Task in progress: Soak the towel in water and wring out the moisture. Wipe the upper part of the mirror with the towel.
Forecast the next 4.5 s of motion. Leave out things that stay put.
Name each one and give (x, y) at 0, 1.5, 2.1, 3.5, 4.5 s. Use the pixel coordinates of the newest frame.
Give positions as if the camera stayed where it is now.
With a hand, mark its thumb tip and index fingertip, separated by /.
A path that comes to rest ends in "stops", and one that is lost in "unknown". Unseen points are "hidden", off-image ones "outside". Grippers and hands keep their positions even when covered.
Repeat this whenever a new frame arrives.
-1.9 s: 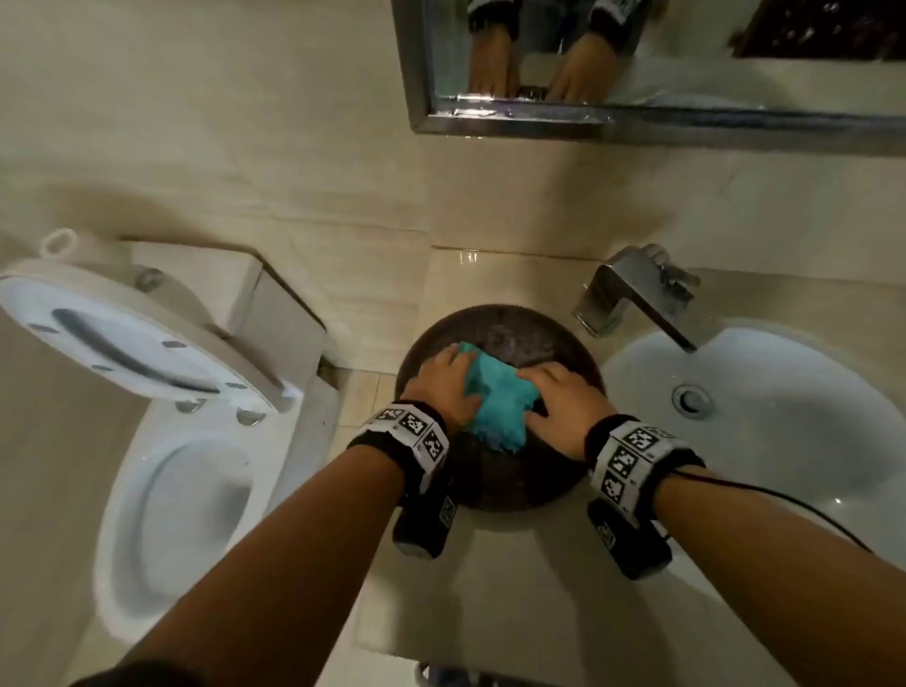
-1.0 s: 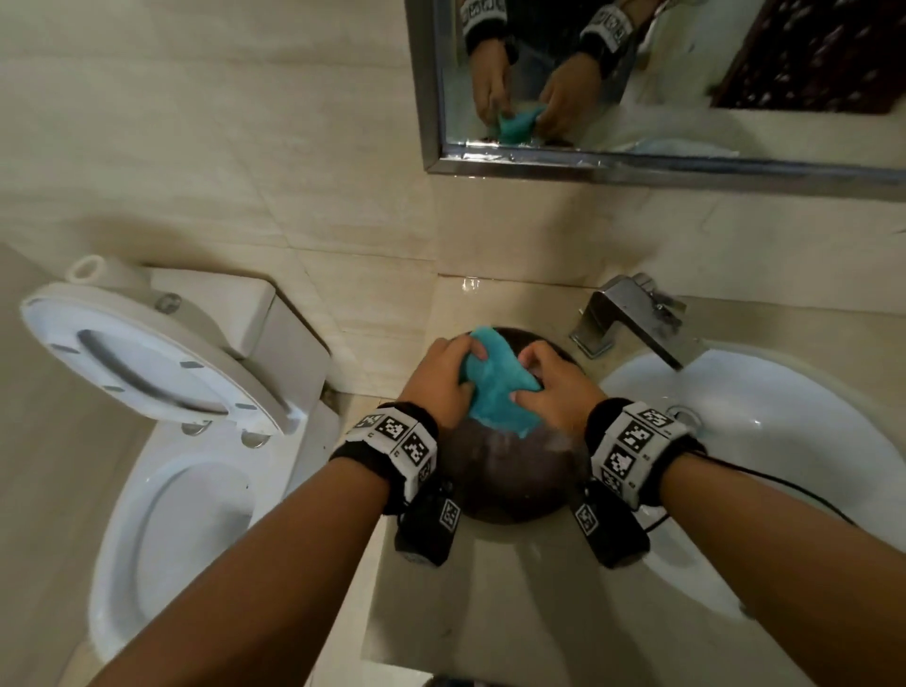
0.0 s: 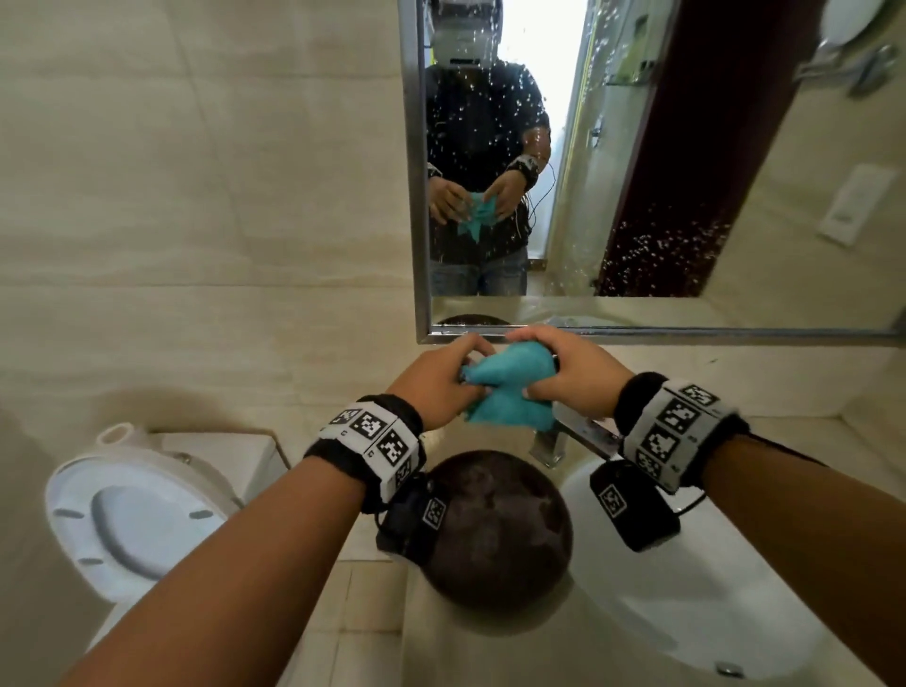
teal towel: (512, 385) (588, 173) (559, 173) outside outside
left hand: (486, 387)/(493, 359) (577, 180)/(572, 146) (562, 168)/(549, 127) outside outside
right hand: (523, 394)/(503, 340) (595, 161)/(610, 135) (558, 150)/(560, 133) outside outside

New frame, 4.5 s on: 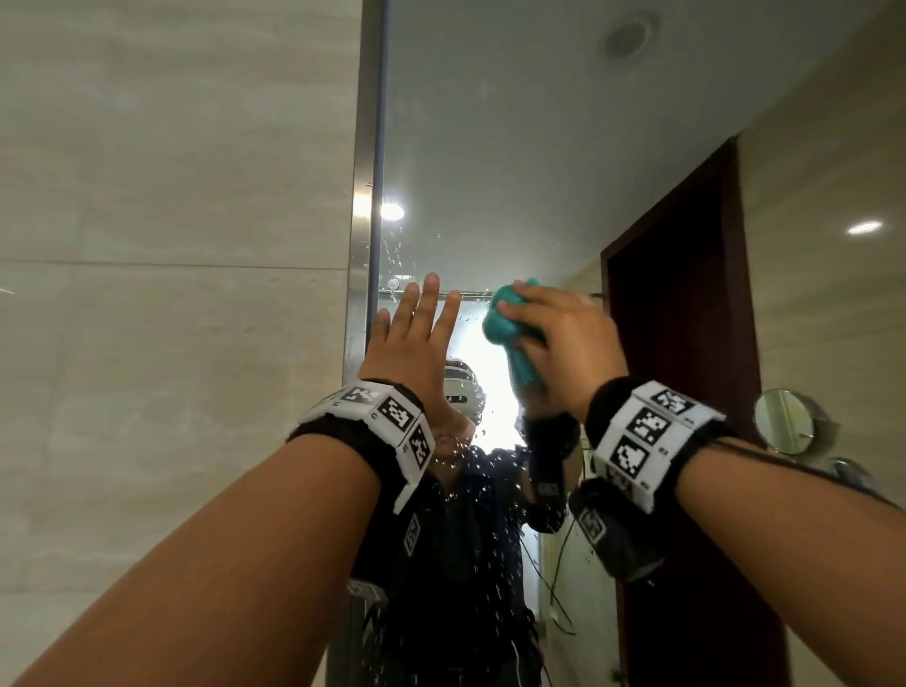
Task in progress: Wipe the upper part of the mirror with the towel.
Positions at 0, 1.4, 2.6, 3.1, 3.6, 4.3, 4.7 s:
teal towel: (511, 329) (515, 277) (511, 257) (535, 200) (517, 223) (586, 217) (590, 247)
right hand: (512, 339)/(495, 309) (514, 297)/(492, 266) (512, 285)/(480, 250) (535, 208)/(515, 172) (512, 254)/(485, 213) (581, 252)/(564, 199) (585, 268)/(570, 220)

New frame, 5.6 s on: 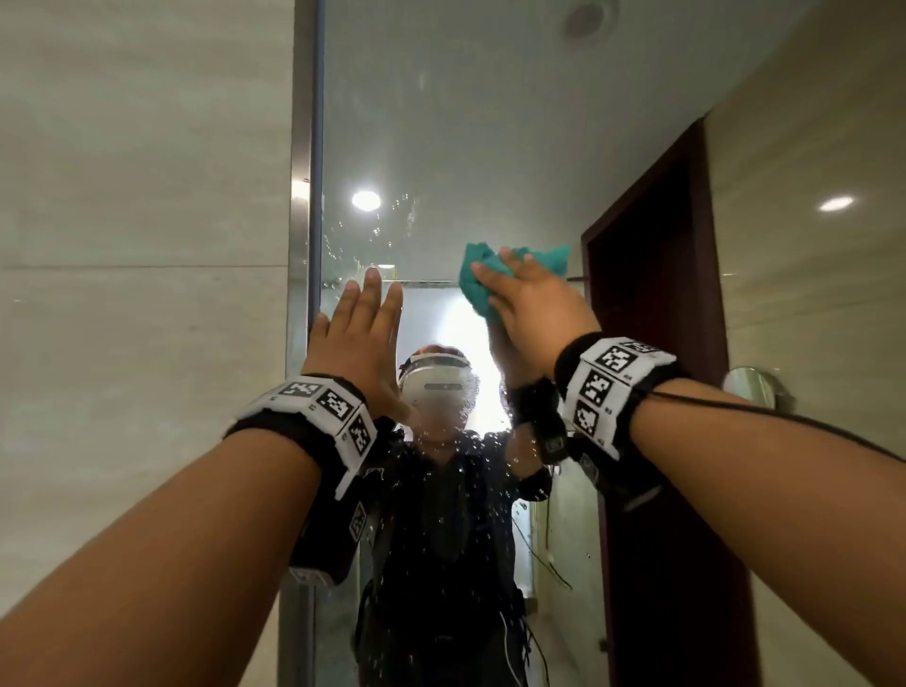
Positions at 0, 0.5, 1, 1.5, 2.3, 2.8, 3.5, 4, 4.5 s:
teal towel: (501, 275) (461, 335) (462, 334) (532, 280) (506, 327) (480, 395) (460, 318) (426, 311) (471, 252)
right hand: (499, 315)/(472, 257) (473, 372)/(434, 331) (480, 373)/(447, 330) (540, 305)/(522, 266) (512, 364)/(488, 323) (492, 435)/(466, 395) (465, 351)/(443, 310) (440, 332)/(403, 298) (484, 257)/(462, 222)

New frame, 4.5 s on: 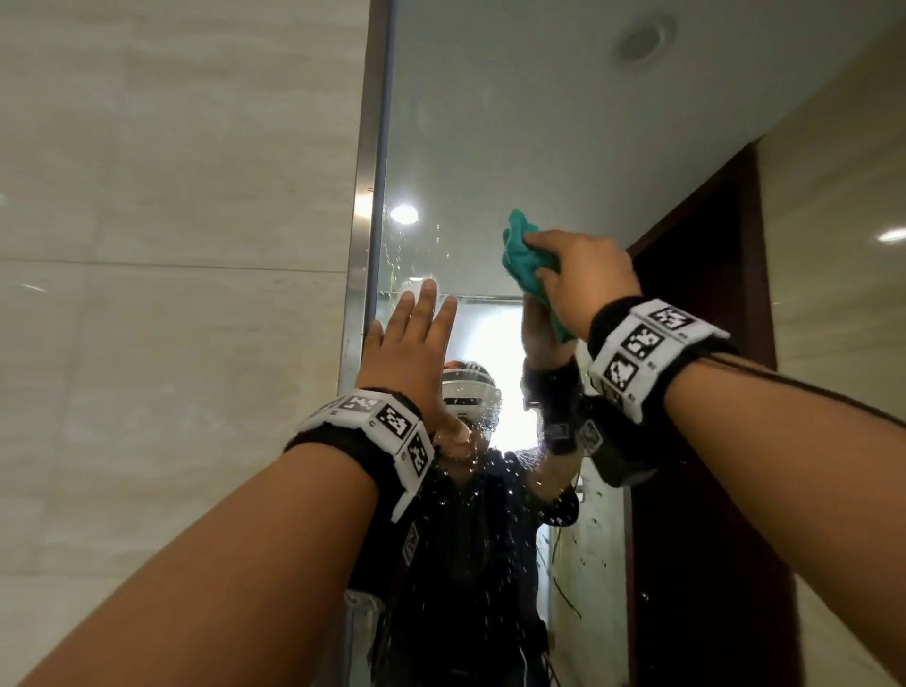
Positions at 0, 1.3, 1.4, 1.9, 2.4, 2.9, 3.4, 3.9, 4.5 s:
teal towel: (531, 266) (516, 329) (509, 318) (443, 268) (463, 250) (505, 238) (463, 282) (450, 336) (457, 346)
left hand: (467, 429)/(449, 290) (488, 367)/(535, 316) (479, 348)/(513, 296) (448, 313)/(460, 249) (458, 294)/(482, 235) (495, 278)/(519, 222) (463, 333)/(482, 264) (446, 394)/(469, 318) (446, 391)/(474, 330)
right hand: (545, 272)/(523, 236) (541, 342)/(547, 299) (549, 323)/(553, 273) (533, 340)/(535, 245) (522, 327)/(534, 246) (515, 332)/(549, 232) (494, 375)/(523, 260) (492, 384)/(524, 266) (496, 382)/(524, 264)

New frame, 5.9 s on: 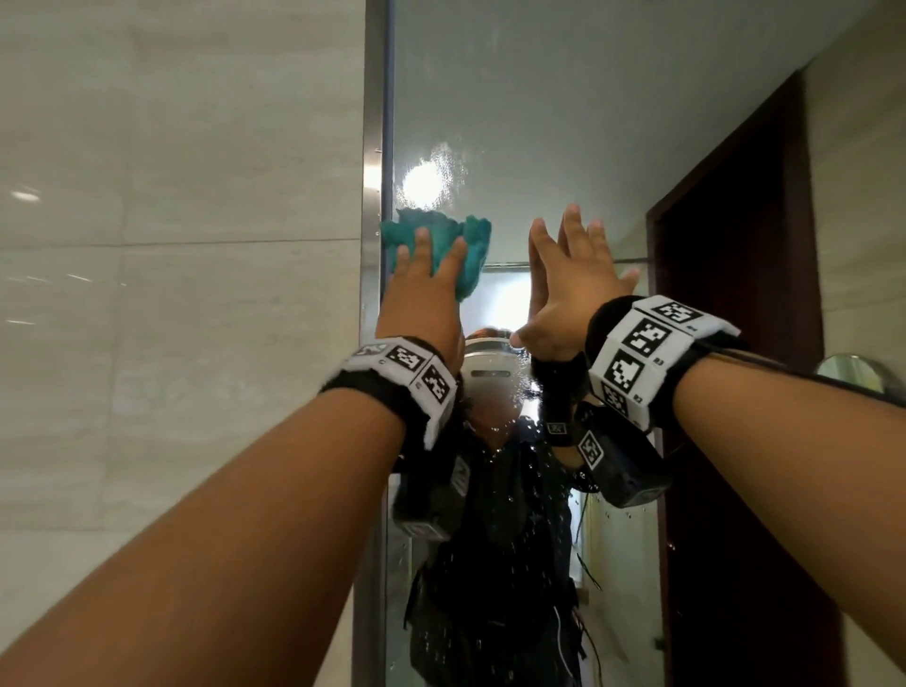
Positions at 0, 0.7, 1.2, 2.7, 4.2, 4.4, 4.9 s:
teal towel: (436, 248) (532, 331) (533, 350) (436, 277) (461, 415) (455, 354) (499, 329)
left hand: (446, 311)/(459, 229) (521, 391)/(555, 316) (529, 407)/(572, 335) (441, 322)/(457, 255) (455, 472)/(486, 397) (457, 408)/(477, 339) (505, 387)/(521, 314)
right hand: (511, 344)/(538, 219) (571, 390)/(568, 257) (572, 392)/(565, 257) (495, 389)/(525, 263) (501, 406)/(529, 281) (533, 448)/(562, 316) (536, 452)/(564, 317)

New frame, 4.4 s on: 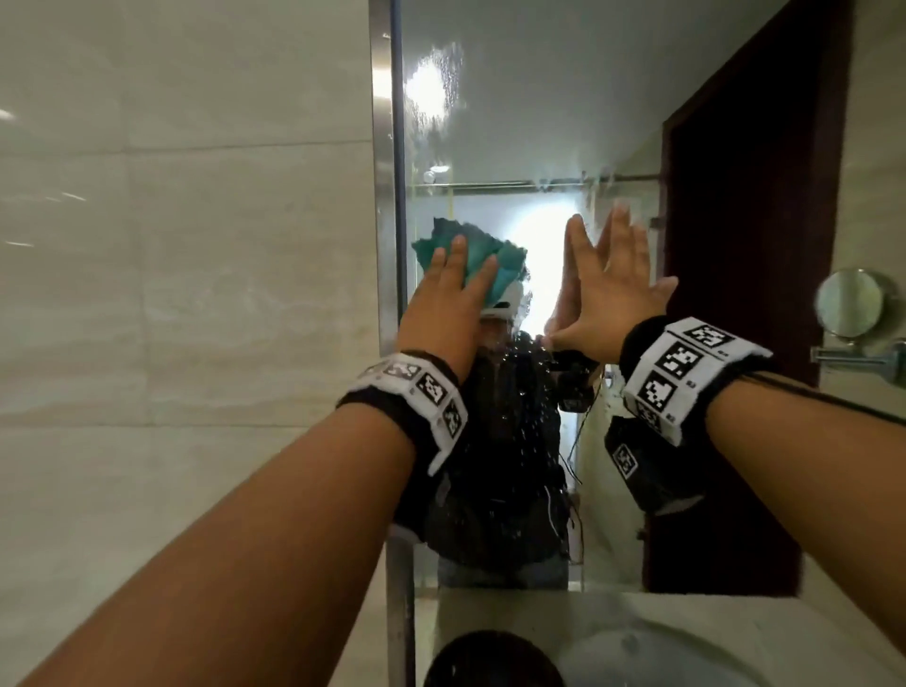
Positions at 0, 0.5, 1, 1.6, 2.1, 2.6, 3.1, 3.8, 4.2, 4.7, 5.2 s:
teal towel: (470, 259) (513, 233) (532, 229) (468, 246) (444, 261) (443, 271) (450, 327) (479, 242) (573, 367) (555, 290) (604, 344)
left hand: (472, 311)/(492, 243) (518, 291)/(536, 217) (538, 289)/(562, 217) (469, 303)/(492, 233) (449, 321)/(466, 245) (445, 328)/(463, 250) (442, 379)/(471, 310) (483, 297)/(504, 224) (544, 397)/(595, 351) (543, 345)/(584, 281) (587, 384)/(632, 334)
right hand: (544, 347)/(576, 218) (547, 350)/(578, 220) (541, 348)/(590, 214) (545, 358)/(593, 221) (533, 384)/(551, 251) (530, 390)/(550, 252) (531, 391)/(550, 250) (585, 376)/(617, 242) (609, 403)/(646, 264) (640, 402)/(661, 258) (657, 400)/(691, 256)

